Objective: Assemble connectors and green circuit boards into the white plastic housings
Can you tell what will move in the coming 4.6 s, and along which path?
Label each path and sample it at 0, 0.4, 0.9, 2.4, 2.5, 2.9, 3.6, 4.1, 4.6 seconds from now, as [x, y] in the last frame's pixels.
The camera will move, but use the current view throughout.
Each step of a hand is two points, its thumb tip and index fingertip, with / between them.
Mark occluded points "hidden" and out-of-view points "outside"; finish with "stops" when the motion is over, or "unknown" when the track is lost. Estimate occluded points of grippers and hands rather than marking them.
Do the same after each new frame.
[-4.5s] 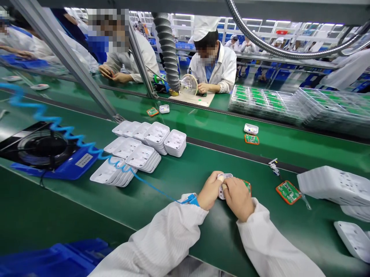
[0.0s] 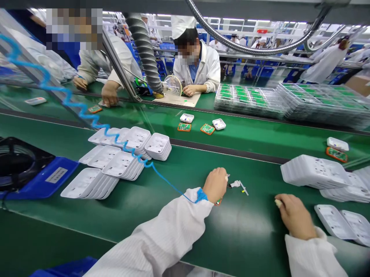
green circuit board with orange rim: [219, 201] [207, 197] stops
white wired connector: [238, 185] [238, 185] [221, 169] [220, 182] [219, 182] [217, 171] [207, 175] [207, 178] [211, 178]
white plastic housing: hidden hidden hidden hidden hidden hidden [113, 134] [196, 163] [212, 183]
left hand: [223, 178]/[225, 178] [214, 171]/[213, 166] [213, 176]/[210, 172] [216, 178]/[220, 182] [215, 178]/[219, 182] [208, 170]/[211, 170] [132, 133]/[133, 130] [193, 166]/[198, 154] [208, 180]/[212, 171]
right hand: [281, 202]/[277, 199] [268, 187]/[269, 178] [233, 171]/[230, 168] [226, 182]/[221, 183] [226, 182]/[221, 184] [225, 175]/[221, 170] [215, 177]/[215, 177] [216, 180]/[213, 175] [221, 179]/[215, 175]

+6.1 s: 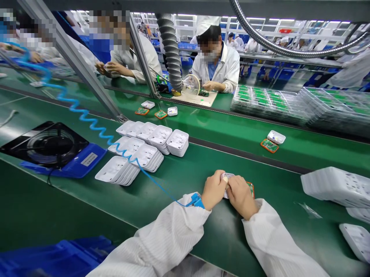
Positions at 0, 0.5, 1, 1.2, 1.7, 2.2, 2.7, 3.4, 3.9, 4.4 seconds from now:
white plastic housing: [228, 185] [228, 184] [228, 183] [231, 184] [231, 184] [231, 181] [230, 188] [255, 126] stops
left hand: [223, 177]/[227, 174] [223, 176]/[227, 170] [221, 177]/[229, 170] [224, 184]/[232, 182] [224, 182]/[228, 183] [224, 177]/[229, 169] [224, 179]/[233, 177] [221, 174]/[224, 165] [224, 179]/[229, 177] [224, 179]/[229, 178]
right hand: [229, 185]/[227, 189] [232, 187]/[232, 188] [233, 186]/[231, 186] [236, 185]/[235, 187] [235, 185]/[230, 185] [230, 185]/[230, 186] [230, 188]/[229, 181] [244, 153]/[248, 143] [228, 193]/[222, 183] [229, 192]/[224, 184]

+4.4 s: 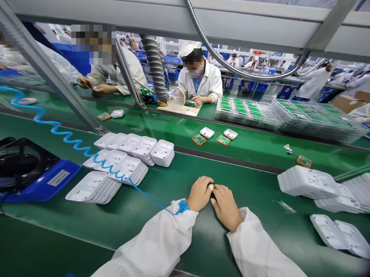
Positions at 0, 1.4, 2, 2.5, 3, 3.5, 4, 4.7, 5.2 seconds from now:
green circuit board with orange rim: [304, 162] [282, 152] [227, 146] [212, 169] [196, 199] stops
white wired connector: [288, 148] [270, 143] [219, 148] [205, 166] [210, 166] [206, 186] [212, 190] [208, 185] [207, 186]
left hand: [210, 186]/[214, 184] [211, 184]/[216, 184] [211, 182]/[216, 180] [212, 186]/[215, 182] [195, 176]/[198, 174] [187, 181]/[191, 178] [198, 185]/[194, 184] [206, 189]/[212, 182] [207, 189]/[207, 186]
right hand: [215, 198]/[210, 191] [268, 150]/[272, 148] [224, 166]/[223, 167] [224, 173]/[221, 172] [223, 170]/[220, 163] [221, 194]/[218, 195] [217, 187]/[216, 188] [214, 191]/[208, 189] [217, 189]/[213, 188]

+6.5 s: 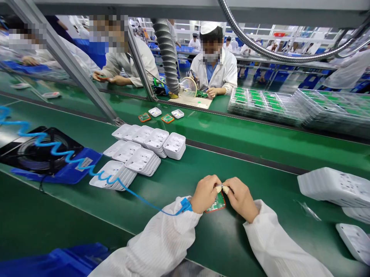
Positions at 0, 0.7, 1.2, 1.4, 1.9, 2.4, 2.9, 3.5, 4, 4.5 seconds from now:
white wired connector: [223, 187] [216, 181] [216, 178] [217, 178] [224, 177] [223, 178] hidden hidden hidden hidden
white plastic housing: hidden [140, 136] [141, 132] [163, 131] [224, 184] [222, 187] [222, 184] stops
left hand: [218, 187]/[221, 189] [200, 174]/[202, 173] [151, 131]/[150, 131] [160, 133]/[161, 131] [218, 181]/[224, 171] [218, 180]/[222, 176] [217, 176]/[221, 175] stops
right hand: [226, 187]/[223, 190] [219, 182]/[224, 183] [223, 182]/[222, 180] [223, 182]/[220, 179] [233, 180]/[226, 175] [226, 180]/[225, 177] [224, 184]/[222, 186] [224, 184]/[221, 186] [223, 185]/[221, 188] [223, 187]/[226, 187]

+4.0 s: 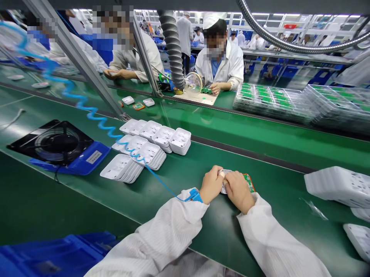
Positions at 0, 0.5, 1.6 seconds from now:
green circuit board with orange rim: [248, 183] [248, 183] [250, 148]
white plastic housing: [225, 181] [225, 180] [253, 134]
left hand: [221, 173]/[224, 171] [221, 171]/[225, 168] [212, 164]/[215, 159]
right hand: [227, 181]/[225, 184] [228, 183]/[231, 183] [255, 138]/[266, 132]

